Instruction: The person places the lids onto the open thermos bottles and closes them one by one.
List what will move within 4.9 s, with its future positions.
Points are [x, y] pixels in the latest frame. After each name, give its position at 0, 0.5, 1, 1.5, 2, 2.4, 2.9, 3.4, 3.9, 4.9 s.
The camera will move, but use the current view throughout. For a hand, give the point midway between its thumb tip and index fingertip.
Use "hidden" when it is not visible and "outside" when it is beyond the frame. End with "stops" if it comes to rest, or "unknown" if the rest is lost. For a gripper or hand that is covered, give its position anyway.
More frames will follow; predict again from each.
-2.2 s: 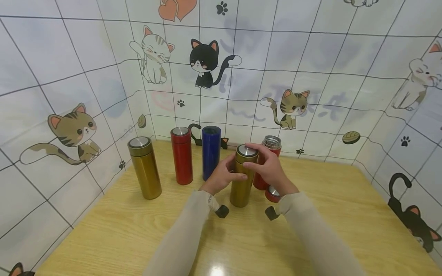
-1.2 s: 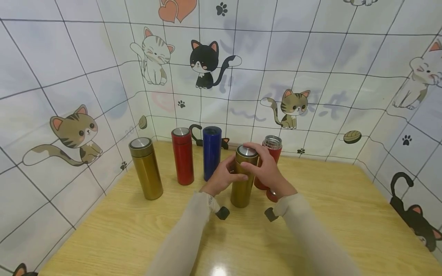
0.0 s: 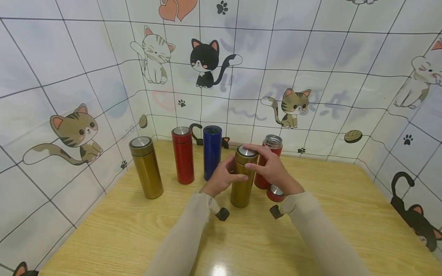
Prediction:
gold thermos bottle: [242, 183] [242, 182] [241, 180] [241, 175] [239, 170] [238, 167] [237, 165] [236, 163] [235, 161] [236, 158]
gold thermos lid: [247, 154] [246, 153] [245, 152] [244, 148] [243, 144] [241, 142] [239, 141] [238, 139] stops
red thermos lid: [275, 193] [275, 193] [275, 193] [275, 193] [275, 193] [275, 193] [275, 193] [276, 191] [275, 188] [278, 185]
left hand: [249, 164] [250, 163] [249, 162] [246, 157] [243, 155] [241, 154] [240, 153] [238, 152] stops
right hand: [248, 156] [246, 155] [245, 153] [248, 149] [258, 161] [266, 170] [272, 178] [275, 182] [273, 187] [279, 185]

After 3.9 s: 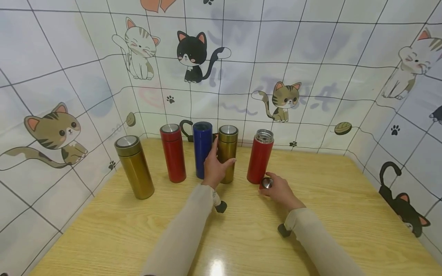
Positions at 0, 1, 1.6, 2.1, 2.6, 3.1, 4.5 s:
red thermos lid: [267, 184] [269, 180] [273, 177] [274, 171] [275, 165] [277, 162] [279, 142]
left hand: [229, 147] [228, 147] [230, 155] [240, 160] [246, 162] [256, 161] [265, 152]
right hand: [265, 182] [271, 180] [275, 175] [275, 169] [275, 162] [278, 159] [279, 139]

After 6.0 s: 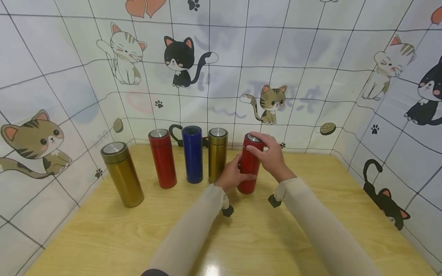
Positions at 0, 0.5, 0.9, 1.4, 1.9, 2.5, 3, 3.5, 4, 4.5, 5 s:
red thermos bottle: [249, 168] [248, 171] [247, 172] [247, 172] [246, 173] [247, 173] [246, 174] [246, 175] stops
left hand: [256, 164] [256, 167] [254, 165] [254, 155] stops
right hand: [252, 139] [251, 143] [249, 145] [249, 145] [247, 145] [254, 146] [254, 148] [251, 148] stops

